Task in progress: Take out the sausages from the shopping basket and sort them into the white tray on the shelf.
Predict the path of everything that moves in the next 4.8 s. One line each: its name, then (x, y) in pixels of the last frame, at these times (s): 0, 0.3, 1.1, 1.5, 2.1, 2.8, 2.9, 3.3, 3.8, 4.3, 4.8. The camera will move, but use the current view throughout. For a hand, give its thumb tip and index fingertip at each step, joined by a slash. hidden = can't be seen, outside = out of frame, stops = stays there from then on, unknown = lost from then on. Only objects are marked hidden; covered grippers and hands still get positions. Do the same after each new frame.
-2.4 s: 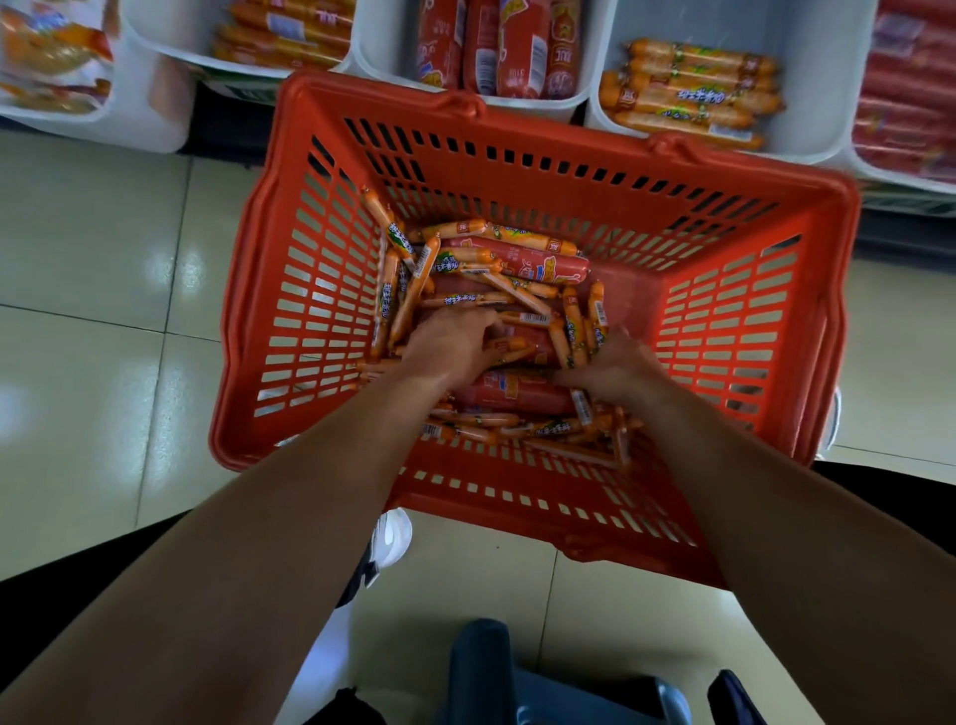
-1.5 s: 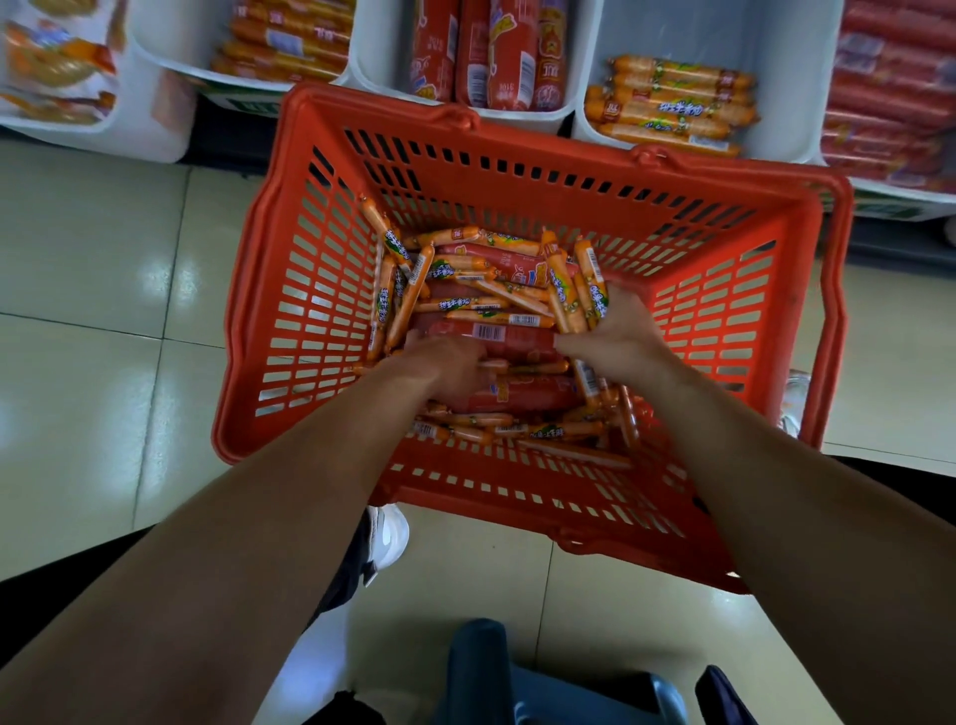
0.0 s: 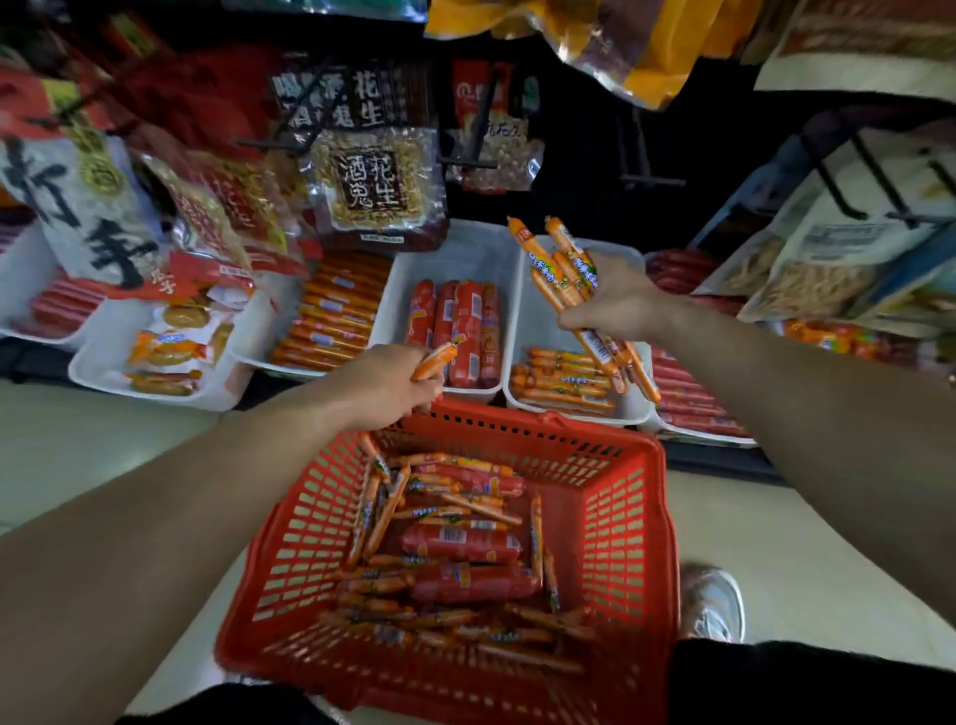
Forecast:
bunch of thin orange sausages: (580, 303) (567, 337) (553, 372) (595, 374) (568, 369) (556, 369) (555, 372) (558, 384) (559, 392) (560, 398) (567, 388)
small bunch of thin orange sausages: (435, 362) (453, 353) (470, 365) (580, 364) hidden hidden hidden hidden hidden hidden hidden
left hand: (443, 381)/(440, 388) (464, 369)/(467, 374) (474, 379)/(473, 369) (576, 359)/(582, 332) (519, 345)/(522, 334) (514, 341)/(519, 326) (515, 338)/(518, 324) (514, 336)/(518, 325) (509, 333)/(514, 326) (507, 326)/(514, 319) (547, 339)/(549, 326)
right hand: (562, 324)/(571, 297) (558, 363)/(563, 327) (570, 383)/(559, 372) (653, 363)/(640, 348) (538, 376)/(562, 309) (571, 405)/(560, 350) (569, 408)/(559, 353) (564, 400)/(547, 358) (522, 353)/(532, 368) (512, 353)/(524, 337) (588, 381)/(583, 369)

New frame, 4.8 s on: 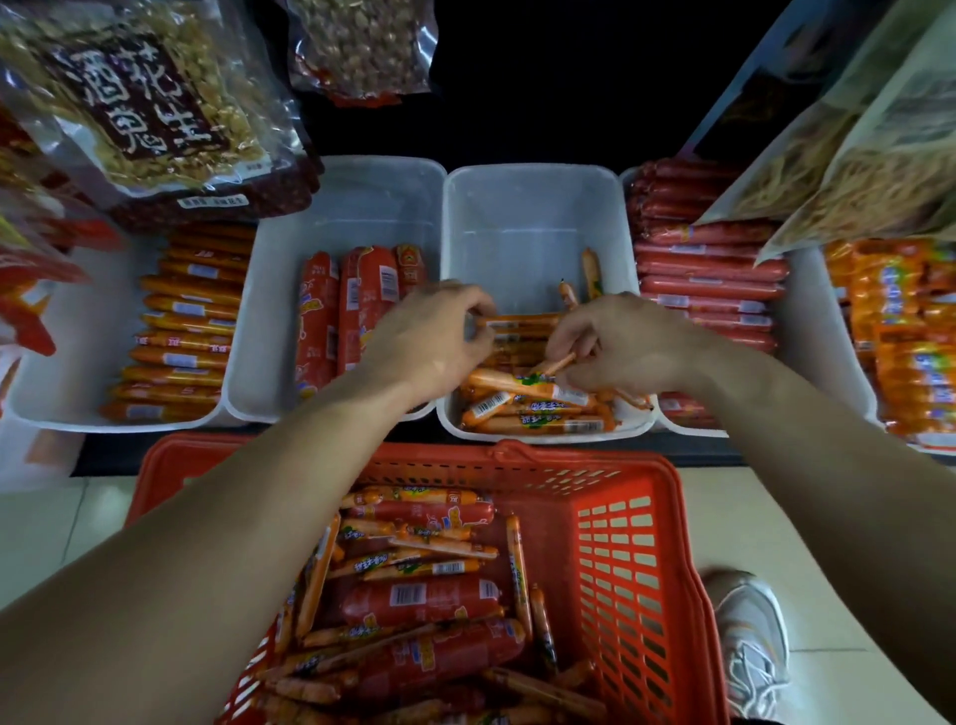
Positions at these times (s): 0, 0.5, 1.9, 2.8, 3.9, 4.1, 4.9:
bunch of thin orange sausages: (530, 389) (549, 388) (542, 366) (554, 365) (551, 361) (554, 329) (524, 315)
left hand: (491, 325)/(493, 304) (516, 384)/(547, 374) (551, 333)/(538, 313) (584, 304)/(607, 271) (571, 406)/(565, 302) (567, 353)/(569, 262) (346, 703)/(326, 594)
right hand: (558, 379)/(549, 361) (598, 378)/(592, 359) (628, 344)/(635, 310) (621, 345)/(632, 324) (618, 346)/(632, 328) (622, 345)/(632, 330) (516, 569)/(521, 457)

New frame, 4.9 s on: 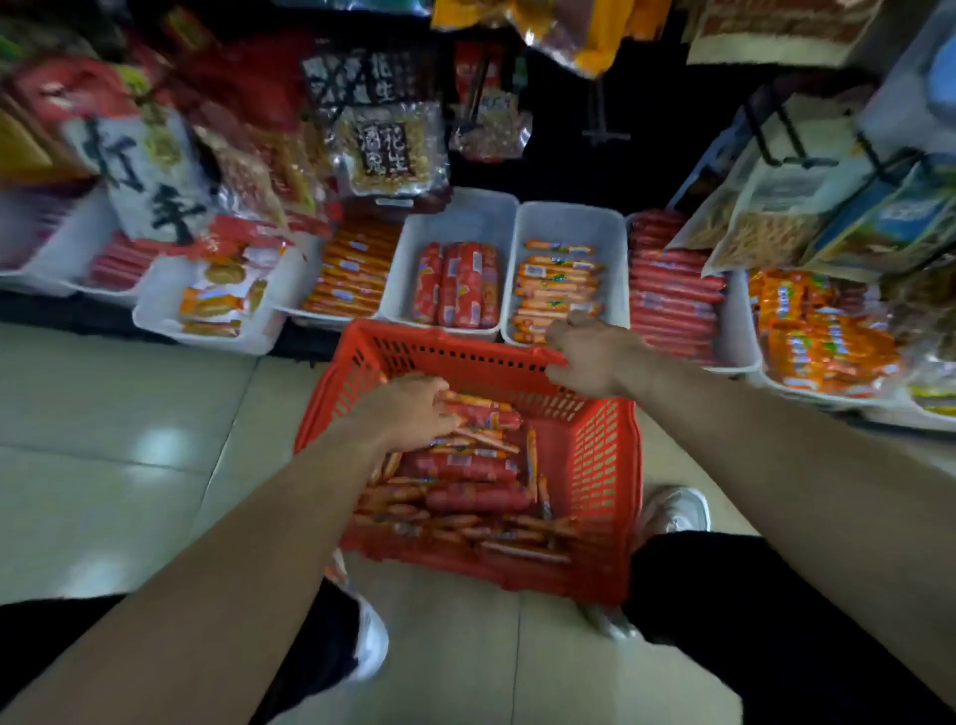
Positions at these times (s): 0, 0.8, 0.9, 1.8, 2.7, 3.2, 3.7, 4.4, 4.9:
thick red sausage: (463, 466) (463, 466) (463, 466) (465, 465) (355, 311) (377, 289) (445, 251) (449, 283) (449, 283)
thick red sausage: (478, 496) (478, 496) (478, 496) (525, 490) (498, 300) (499, 275) (496, 298) stops
left hand: (458, 420)/(444, 390) (439, 457)/(432, 437) (444, 450)/(443, 438) (454, 482)/(442, 453) (350, 342)/(331, 329) (377, 317)/(360, 313) (447, 274)/(435, 265) (415, 424)/(410, 411) (411, 452)/(405, 411)
right hand: (544, 369)/(551, 331) (487, 524)/(483, 483) (500, 522)/(494, 475) (527, 509)/(536, 489) (490, 325)/(514, 306) (458, 294)/(472, 283) (487, 318)/(489, 300) (516, 393)/(519, 371) (497, 450)/(508, 414)

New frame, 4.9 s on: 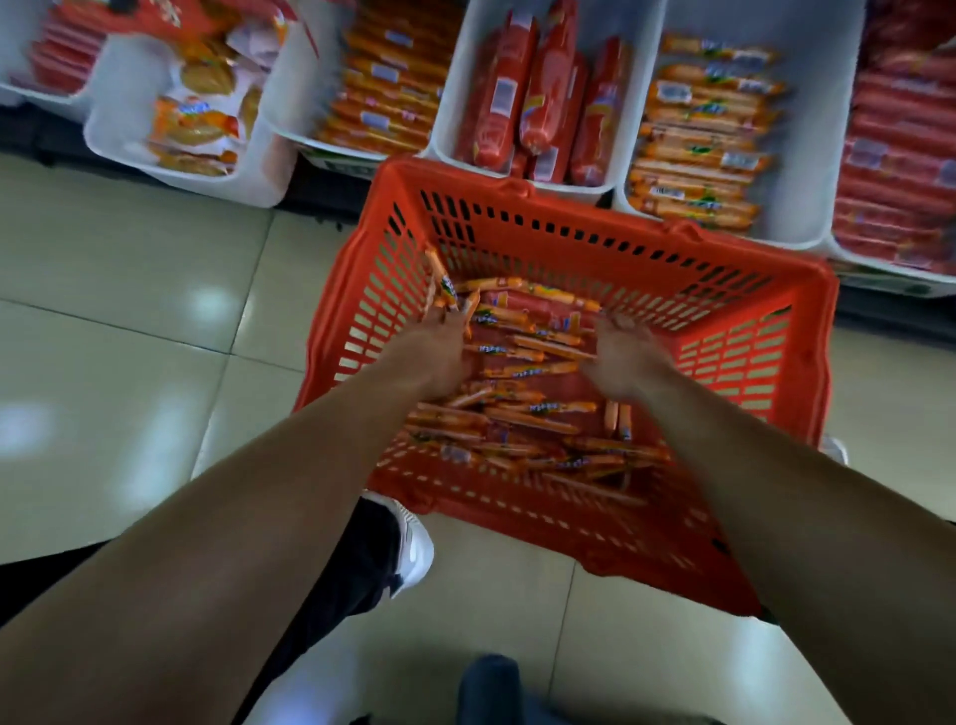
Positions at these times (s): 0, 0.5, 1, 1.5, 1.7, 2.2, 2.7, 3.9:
thick red sausage: (541, 311) (538, 324) (555, 391) (541, 376) (554, 344) (555, 371) (555, 371) (549, 350)
thick red sausage: hidden (495, 426) (495, 426) (495, 426) (495, 426) (495, 426) (489, 440) (471, 326)
left hand: (464, 359)/(458, 303) (462, 390)/(458, 357) (479, 443)/(483, 399) (496, 405)/(483, 363) (470, 354)/(469, 317) (479, 385)/(476, 378) (473, 387)/(471, 384) (447, 363)/(418, 341)
right hand: (578, 365)/(596, 316) (547, 365)/(581, 334) (584, 455)/(574, 406) (553, 426)/(572, 379) (592, 386)/(603, 342) (507, 446)/(513, 426) (506, 466)/(523, 445) (552, 390)/(583, 359)

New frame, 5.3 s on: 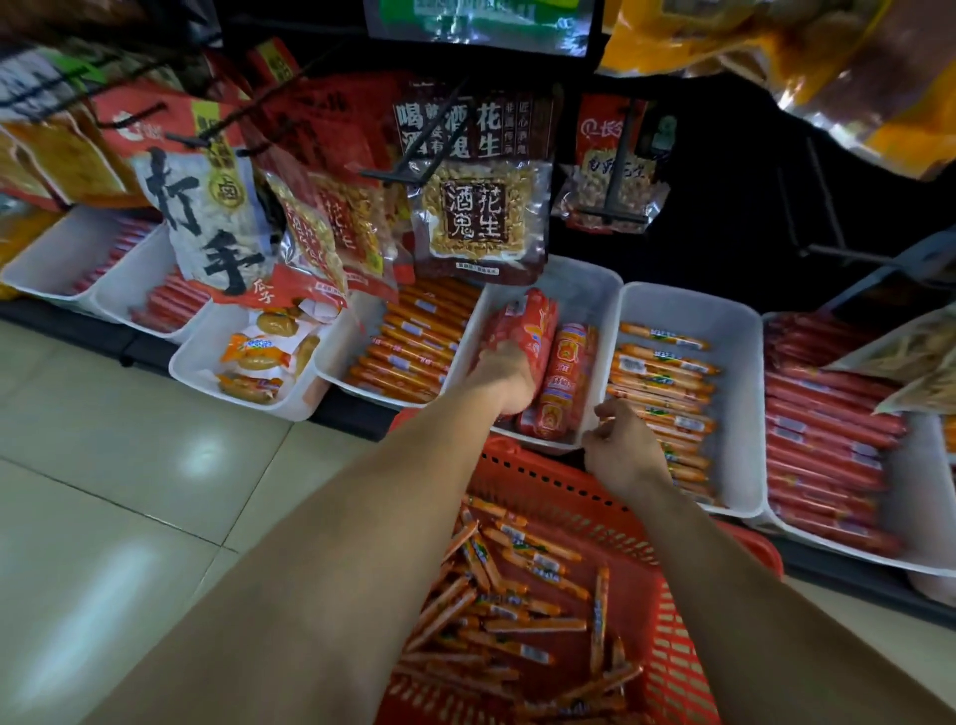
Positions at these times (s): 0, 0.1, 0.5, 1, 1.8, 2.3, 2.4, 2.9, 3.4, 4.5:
thick red sausage: (518, 332) (518, 334) (492, 409) stops
handful of thin orange sausages: hidden hidden hidden (448, 590) (460, 574) (460, 561) (457, 558) (448, 564) (437, 579) (517, 465)
handful of thin orange sausages: hidden hidden hidden (526, 588) (519, 601) (506, 587) (500, 588) (490, 609) (526, 623) (742, 490)
left hand: (530, 375)/(505, 357) (536, 392)/(518, 376) (462, 562)/(458, 537) (454, 646)/(434, 558) (464, 607)/(437, 540) (448, 618)/(436, 527) (455, 621)/(427, 530) (464, 602)/(422, 540) (457, 617)/(436, 571) (499, 518)/(502, 418)
right hand: (590, 431)/(596, 411) (603, 437)/(612, 412) (605, 508)/(599, 481) (541, 658)/(560, 570) (511, 654)/(541, 599) (490, 626)/(534, 563) (487, 631)/(529, 566) (482, 640)/(504, 604) (520, 647)/(536, 624) (762, 549)/(779, 530)

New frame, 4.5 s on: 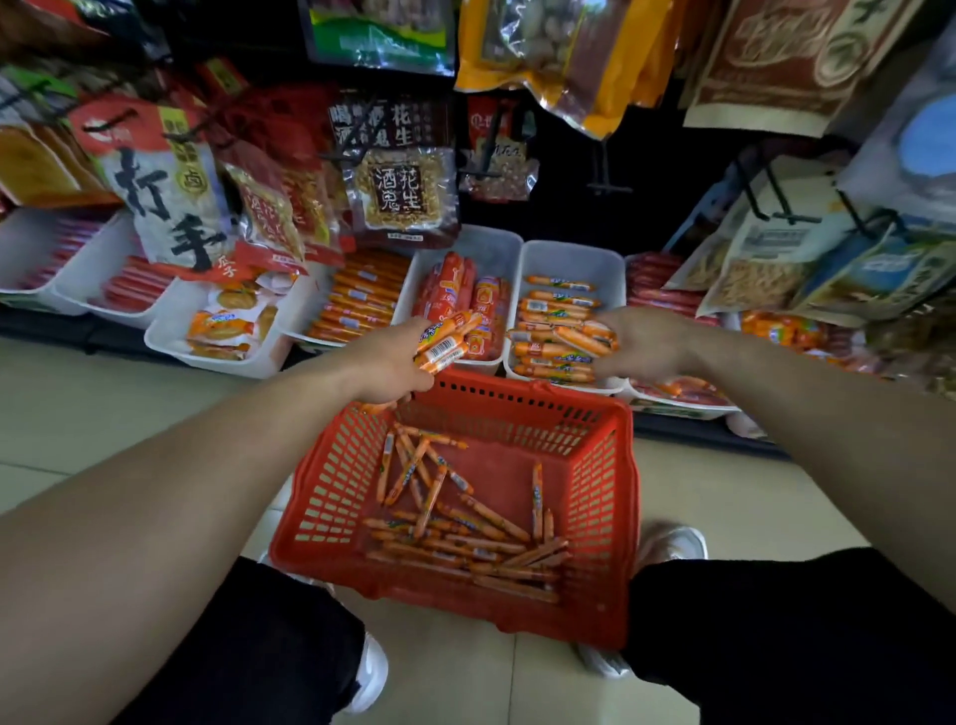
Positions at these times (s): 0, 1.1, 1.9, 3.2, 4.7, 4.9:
handful of thin orange sausages: (442, 344) (475, 327) (572, 333) (563, 336) stops
handful of thin orange sausages: (580, 341) (571, 359) (564, 364) stops
left hand: (434, 379)/(431, 321) (466, 348)/(467, 308) (570, 356)/(574, 321) (431, 527)/(418, 499) (453, 471)/(396, 426) (449, 454)/(392, 420)
right hand: (592, 372)/(601, 361) (573, 352)/(569, 325) (615, 362)/(619, 354) (517, 573)/(529, 521) (475, 530)/(482, 469) (475, 530)/(487, 488)

